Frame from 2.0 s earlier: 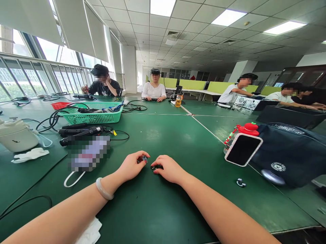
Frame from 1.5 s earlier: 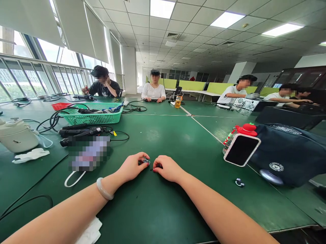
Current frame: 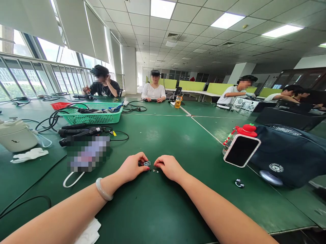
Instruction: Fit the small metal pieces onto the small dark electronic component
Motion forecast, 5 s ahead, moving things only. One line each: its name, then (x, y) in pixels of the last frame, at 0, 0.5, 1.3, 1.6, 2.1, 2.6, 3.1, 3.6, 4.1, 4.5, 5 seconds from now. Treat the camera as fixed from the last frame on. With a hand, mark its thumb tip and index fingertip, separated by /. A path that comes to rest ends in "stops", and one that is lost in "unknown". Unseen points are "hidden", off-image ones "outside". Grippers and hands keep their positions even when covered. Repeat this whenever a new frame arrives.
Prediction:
right hand: (158, 164)/(154, 167) (157, 164)/(156, 167) (157, 165)/(157, 167) (158, 166)/(158, 167) (160, 163)/(160, 166) (151, 164)/(151, 166) (156, 165)/(156, 166) (155, 171)/(156, 172) (156, 168)/(158, 171) (155, 168)/(156, 171) (153, 164)/(152, 168)

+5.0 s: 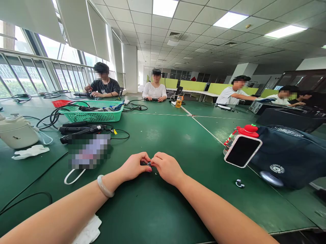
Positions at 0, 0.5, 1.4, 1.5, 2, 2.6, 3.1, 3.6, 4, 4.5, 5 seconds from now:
left hand: (151, 169)/(149, 164) (151, 161)/(149, 158) (151, 163)/(147, 159) (151, 163)/(147, 159) (152, 163)/(147, 160) (152, 164)/(148, 161) (152, 162)/(148, 160) (152, 162)/(149, 160) (153, 164)/(149, 161) (152, 167)/(149, 163) (151, 165)/(147, 160)
right hand: (154, 163)/(153, 166) (157, 158)/(152, 158) (157, 158)/(153, 157) (157, 157)/(152, 157) (153, 160)/(151, 161) (153, 161)/(149, 161) (157, 159)/(150, 157) (158, 173)/(158, 174) (157, 172)/(156, 174) stops

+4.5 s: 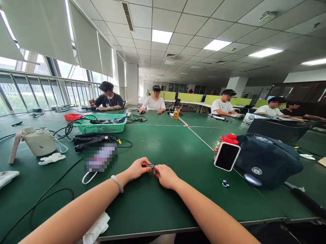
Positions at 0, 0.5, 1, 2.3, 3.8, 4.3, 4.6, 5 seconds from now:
left hand: (153, 169)/(150, 166) (152, 167)/(149, 164) (151, 169)/(148, 165) (155, 173)/(153, 169) (150, 165)/(151, 163) (124, 163)/(129, 159) (126, 162)/(128, 160) (126, 160)/(126, 156)
right hand: (159, 175)/(156, 176) (158, 174)/(155, 175) (159, 175)/(159, 176) (166, 168)/(164, 171) (150, 174)/(153, 172) (155, 174)/(154, 175) stops

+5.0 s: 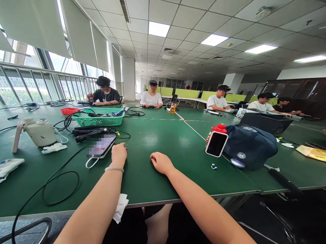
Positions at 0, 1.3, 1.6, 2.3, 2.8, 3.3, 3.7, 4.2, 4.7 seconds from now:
small dark electronic component: hidden (151, 159) (152, 160) (151, 160) (153, 154) (154, 148) stops
left hand: (125, 148)/(125, 145) (149, 150)/(151, 152) (142, 148)/(143, 149) (146, 151)/(147, 152) (150, 146)/(151, 149) (154, 147)/(155, 148) (152, 148)/(155, 145) stops
right hand: (153, 159)/(151, 160) (151, 162)/(148, 157) (150, 161)/(148, 161) (151, 161)/(150, 161) (155, 155)/(153, 155) (156, 149)/(156, 149) stops

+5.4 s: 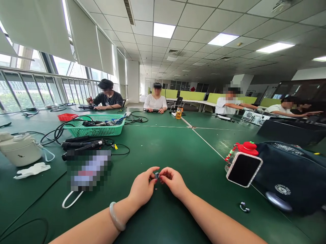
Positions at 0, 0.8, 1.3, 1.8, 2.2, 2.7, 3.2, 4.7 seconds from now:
small dark electronic component: (157, 176) (158, 177) (156, 183) (147, 174) (148, 173) (154, 177) (152, 176) (154, 178)
left hand: (154, 180)/(159, 169) (157, 181)/(161, 171) (160, 187)/(165, 175) (152, 175)/(155, 172) (149, 172)/(153, 168) (155, 181)/(157, 174) (153, 178)/(155, 171) (156, 181)/(158, 174)
right hand: (159, 176)/(161, 176) (161, 178)/(160, 178) (159, 183)/(159, 185) (164, 180)/(162, 180) (158, 188)/(158, 188) (161, 178)/(159, 182) (156, 185)/(154, 186) (158, 179)/(158, 180)

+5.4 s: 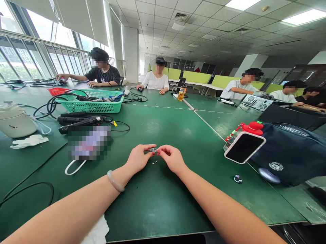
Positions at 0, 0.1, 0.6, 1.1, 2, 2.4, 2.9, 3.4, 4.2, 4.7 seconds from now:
small silver metal piece: (153, 163) (153, 163) (153, 163) (153, 163) (153, 163) (161, 152) hidden hidden hidden hidden
left hand: (154, 152)/(156, 147) (156, 153)/(158, 147) (158, 150)/(160, 146) (158, 150)/(159, 146) (154, 151)/(155, 145) (156, 155)/(157, 149) (158, 157)/(160, 153) (157, 155)/(159, 149) (130, 145)/(134, 144) (121, 144)/(124, 143)
right hand: (158, 152)/(156, 153) (158, 151)/(158, 151) (160, 149)/(159, 151) (161, 152)/(158, 150) (157, 160)/(156, 162) (164, 153)/(164, 155) (160, 152)/(159, 155) (160, 154)/(159, 152) (160, 154)/(159, 155) (162, 154)/(160, 156)

